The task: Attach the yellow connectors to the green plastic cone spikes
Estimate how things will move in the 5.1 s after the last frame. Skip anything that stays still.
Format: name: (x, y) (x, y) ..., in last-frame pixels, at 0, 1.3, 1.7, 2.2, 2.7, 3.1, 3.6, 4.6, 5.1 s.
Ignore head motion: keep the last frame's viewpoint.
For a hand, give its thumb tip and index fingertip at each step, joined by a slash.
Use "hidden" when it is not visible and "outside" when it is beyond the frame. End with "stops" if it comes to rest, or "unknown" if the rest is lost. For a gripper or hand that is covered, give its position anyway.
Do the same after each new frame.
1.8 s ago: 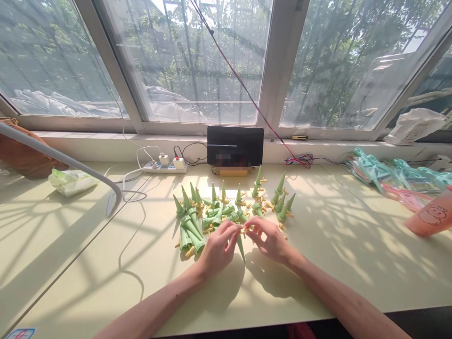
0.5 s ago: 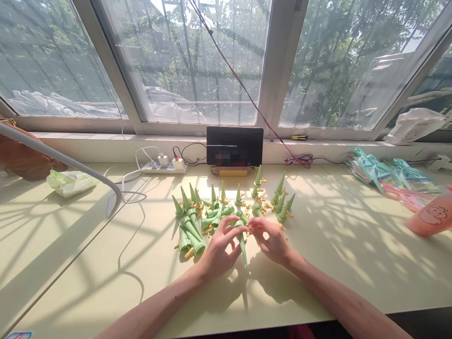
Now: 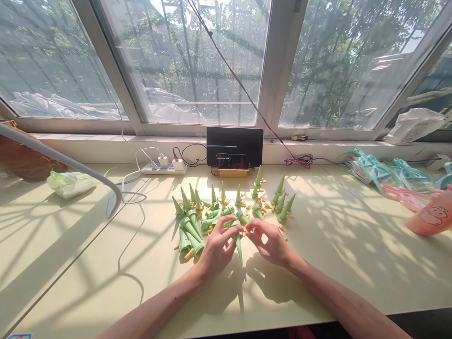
green plastic cone spike: (239, 245) (236, 236) (236, 237) (236, 237) (236, 238) (235, 239) (236, 239) (233, 232) (234, 236)
left hand: (232, 236)/(245, 231) (238, 237)/(243, 238) stops

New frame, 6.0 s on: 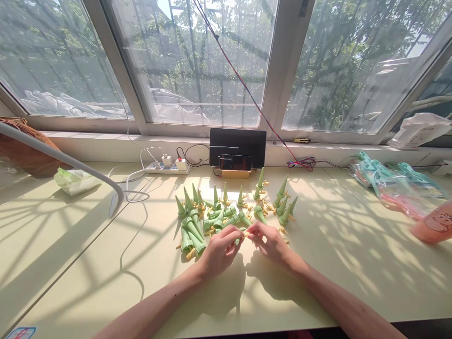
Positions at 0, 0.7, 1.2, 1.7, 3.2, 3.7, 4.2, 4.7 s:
left hand: (240, 239)/(246, 242) (240, 240)/(244, 242) (237, 247)/(246, 249) (237, 250)/(245, 253) (242, 254)/(243, 257) (244, 254)/(241, 257) (244, 251)/(250, 254) (247, 247)/(251, 240)
right hand: (250, 235)/(250, 238) (249, 241)/(248, 238) (247, 245)/(245, 246) (247, 243)/(245, 248) (248, 245)/(252, 257) (249, 245)/(251, 255) (247, 245)/(253, 253) (255, 235)/(256, 241)

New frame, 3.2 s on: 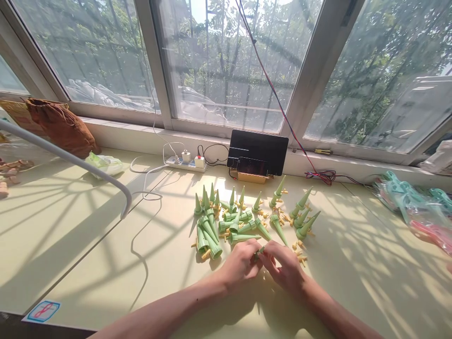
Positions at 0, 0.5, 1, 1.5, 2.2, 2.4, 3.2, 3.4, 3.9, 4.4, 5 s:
green plastic cone spike: (258, 252) (257, 255) (258, 255) (261, 253) (270, 206) stops
green plastic cone spike: (246, 228) (246, 228) (246, 228) (246, 228) (246, 228) (246, 228) (246, 228) (245, 229) (240, 232) (249, 241) (266, 233)
left hand: (256, 261)/(257, 265) (258, 261)/(256, 264) (258, 258)/(264, 262) (262, 254)/(267, 248) (265, 267)/(262, 277) (265, 267)/(261, 277) (263, 271)/(258, 283) (263, 270)/(256, 283) (262, 273)/(257, 284) (263, 268)/(256, 281) (255, 244)/(255, 253)
right hand: (264, 253)/(267, 265) (264, 252)/(266, 264) (262, 252)/(268, 262) (271, 243)/(272, 249) (275, 199)/(276, 202) (272, 197)/(274, 202) (256, 219)/(255, 217) (240, 226)/(241, 226) (235, 229)/(238, 229) (249, 226)/(246, 231) (271, 243)/(265, 238)

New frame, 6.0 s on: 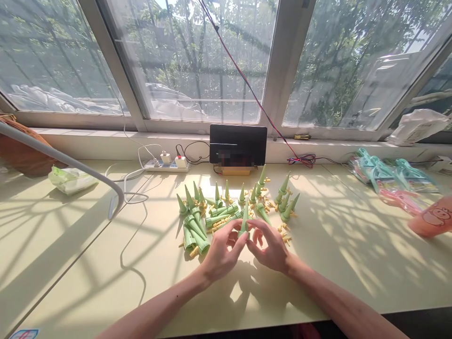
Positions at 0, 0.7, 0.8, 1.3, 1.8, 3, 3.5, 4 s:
right hand: (249, 238)/(247, 225) (247, 240)/(245, 224) (247, 239)/(245, 225) (245, 242)/(246, 220) (244, 242)/(245, 220) (249, 233)/(236, 226) stops

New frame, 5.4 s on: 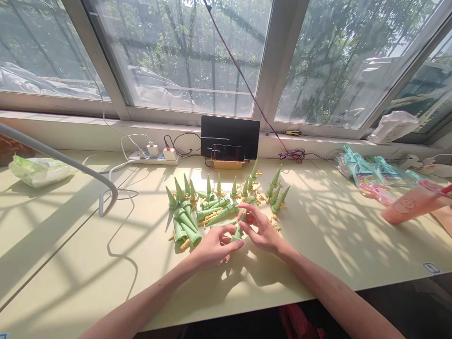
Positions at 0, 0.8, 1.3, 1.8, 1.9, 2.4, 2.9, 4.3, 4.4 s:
green plastic cone spike: (239, 231) (236, 223) (245, 239) (242, 235) (240, 232) (231, 227) (233, 224) (232, 217) (232, 217)
small yellow connector: hidden hidden hidden hidden (253, 187) (239, 227) (241, 226) (241, 222) (241, 221)
left hand: (245, 241)/(242, 238) (243, 235)/(239, 236) (245, 255)/(246, 246) (242, 251)/(243, 240) (240, 247)/(240, 238) (234, 241)/(233, 225) (235, 240)/(235, 225) (233, 232)/(236, 218) (234, 234)/(237, 219)
right hand: (241, 224)/(236, 209) (261, 197)/(255, 195) (262, 199)/(255, 202) (266, 201)/(256, 197) (261, 200)/(251, 193) (252, 230)/(242, 228) (249, 228)/(245, 226) (250, 224)/(245, 220) (249, 224)/(245, 221)

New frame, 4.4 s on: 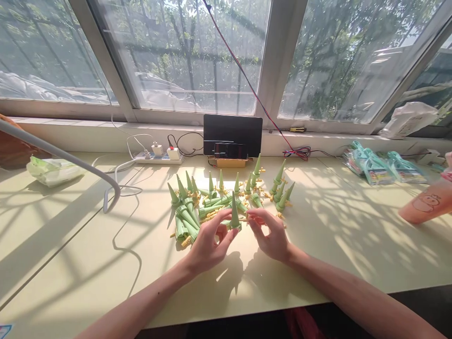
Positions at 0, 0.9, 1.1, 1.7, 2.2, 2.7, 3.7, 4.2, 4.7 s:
right hand: (252, 221)/(247, 217) (247, 219)/(242, 217) (245, 223)/(240, 216) (244, 222)/(241, 226) (244, 221)/(245, 235) (241, 224)/(241, 223) (242, 225)/(243, 226) (241, 225)/(247, 229) (243, 223)/(252, 230)

